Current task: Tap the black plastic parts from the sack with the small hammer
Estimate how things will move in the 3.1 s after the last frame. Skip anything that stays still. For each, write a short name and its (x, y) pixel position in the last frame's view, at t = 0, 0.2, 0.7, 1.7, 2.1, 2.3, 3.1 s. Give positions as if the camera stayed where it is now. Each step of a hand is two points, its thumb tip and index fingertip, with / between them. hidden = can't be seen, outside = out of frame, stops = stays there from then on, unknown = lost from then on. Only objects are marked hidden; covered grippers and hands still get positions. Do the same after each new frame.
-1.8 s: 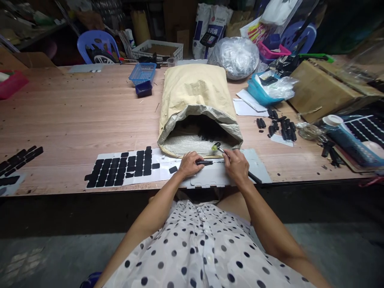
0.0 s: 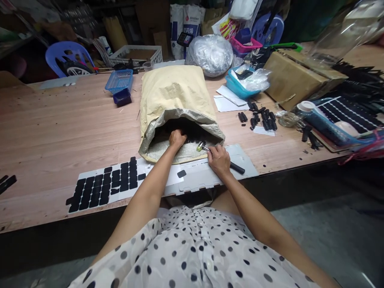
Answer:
small hammer with yellow tip and black handle: (218, 157) (218, 157) (219, 156) (210, 173) (220, 159) stops
black plastic part: hidden (182, 143) (190, 164) (189, 164) (190, 164) (191, 165) (198, 208)
left hand: (184, 137)/(183, 135) (182, 148)/(183, 145) (189, 166)/(190, 163) (190, 167)/(191, 165) (190, 167)/(191, 164) (190, 167)/(191, 164) (198, 207)/(198, 206)
right hand: (208, 152)/(207, 150) (208, 152)/(207, 151) (209, 151)/(208, 149) (201, 168)/(196, 164) (210, 153)/(206, 150) stops

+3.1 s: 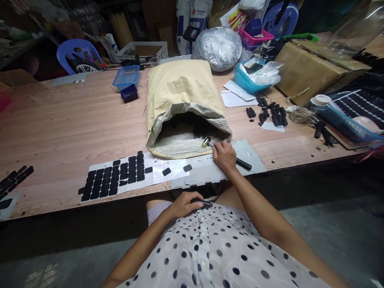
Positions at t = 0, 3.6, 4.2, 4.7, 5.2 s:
small hammer with yellow tip and black handle: (224, 154) (223, 159) (224, 161) (222, 159) (221, 156)

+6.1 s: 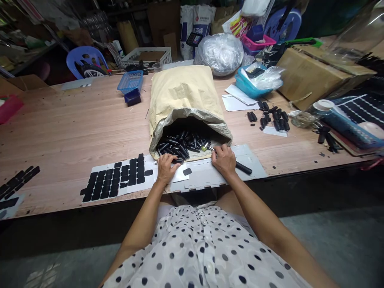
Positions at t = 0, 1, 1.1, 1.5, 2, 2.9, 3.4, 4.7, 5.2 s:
small hammer with yellow tip and black handle: (224, 158) (227, 176) (226, 177) (223, 176) (228, 168) (228, 166) (228, 167) (223, 177) (218, 179)
black plastic part: (178, 162) (200, 166) (200, 166) (200, 167) (200, 167) (194, 197) hidden hidden hidden
black plastic part: hidden hidden hidden hidden hidden hidden (173, 156) (198, 166) (196, 166)
left hand: (177, 163)/(177, 160) (200, 169)/(201, 165) (200, 169)/(201, 165) (200, 169)/(201, 166) (200, 170)/(201, 167) (199, 203)/(200, 197) (173, 159)/(175, 155) (199, 168)/(199, 165) (200, 168)/(198, 168)
right hand: (214, 151)/(213, 150) (219, 171)/(214, 163) (218, 171)/(212, 164) (214, 171)/(208, 164) (220, 161)/(215, 156) (219, 161)/(216, 156) (218, 161)/(216, 156) (214, 171)/(208, 163) (208, 173)/(201, 166)

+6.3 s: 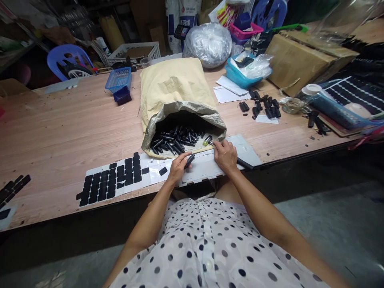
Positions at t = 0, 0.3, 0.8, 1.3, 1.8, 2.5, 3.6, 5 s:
small hammer with yellow tip and black handle: (225, 152) (226, 152) (226, 153) (226, 154) (226, 153) (227, 155) (220, 162) (227, 153)
black plastic part: (190, 161) (194, 180) (197, 194) hidden hidden hidden hidden hidden
black plastic part: hidden hidden hidden hidden (177, 146) (192, 161) (194, 160) hidden
left hand: (187, 157)/(192, 153) (193, 173)/(198, 171) (199, 189)/(203, 188) (197, 194)/(200, 195) (180, 147)/(177, 147) (193, 163)/(193, 160) (195, 162)/(195, 159) (200, 199)/(201, 199)
right hand: (215, 147)/(212, 142) (215, 147)/(213, 142) (215, 147)/(213, 142) (216, 147)/(213, 143) (215, 147)/(213, 143) (217, 146)/(212, 142) (210, 155)/(204, 150) (216, 147)/(215, 143)

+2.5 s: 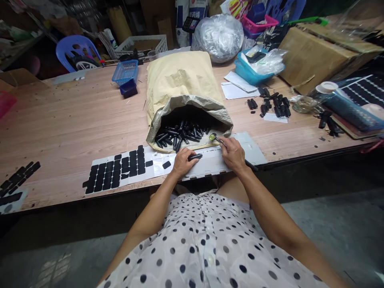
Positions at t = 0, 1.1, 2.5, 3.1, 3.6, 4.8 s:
small hammer with yellow tip and black handle: (230, 153) (223, 159) (230, 151) (230, 151) (229, 151) (222, 166)
black plastic part: hidden hidden hidden (182, 146) (200, 156) (200, 156)
left hand: (196, 159)/(195, 156) (197, 158)/(198, 155) (202, 195)/(202, 194) (182, 149)/(181, 149) (199, 159)/(198, 155) (200, 158)/(201, 155)
right hand: (221, 143)/(216, 139) (214, 151)/(208, 146) (220, 144)/(219, 141) (219, 144)/(217, 141) (219, 144)/(218, 140) (213, 161)/(206, 154)

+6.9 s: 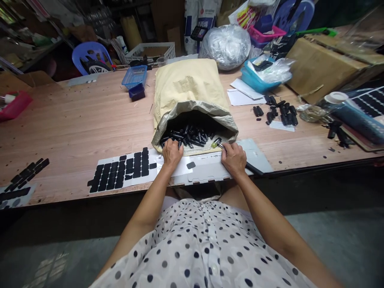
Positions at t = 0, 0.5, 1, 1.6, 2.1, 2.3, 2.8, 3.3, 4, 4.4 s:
small hammer with yellow tip and black handle: (233, 158) (234, 157) (235, 161) (227, 171) (232, 159) stops
black plastic part: (179, 144) (195, 157) (201, 161) (202, 161) (203, 162) (203, 162) (213, 197) hidden hidden hidden
black plastic part: hidden hidden hidden hidden hidden hidden hidden hidden (168, 139) (171, 147)
left hand: (182, 146)/(180, 145) (193, 159)/(194, 157) (200, 163)/(201, 161) (202, 164)/(203, 161) (203, 165)/(203, 161) (204, 164)/(203, 162) (214, 200)/(215, 202) (202, 198)/(202, 196) (171, 141)/(171, 141) (173, 149)/(173, 148)
right hand: (223, 149)/(221, 145) (223, 149)/(222, 145) (224, 150)/(221, 146) (218, 165)/(211, 158) (223, 150)/(218, 146) stops

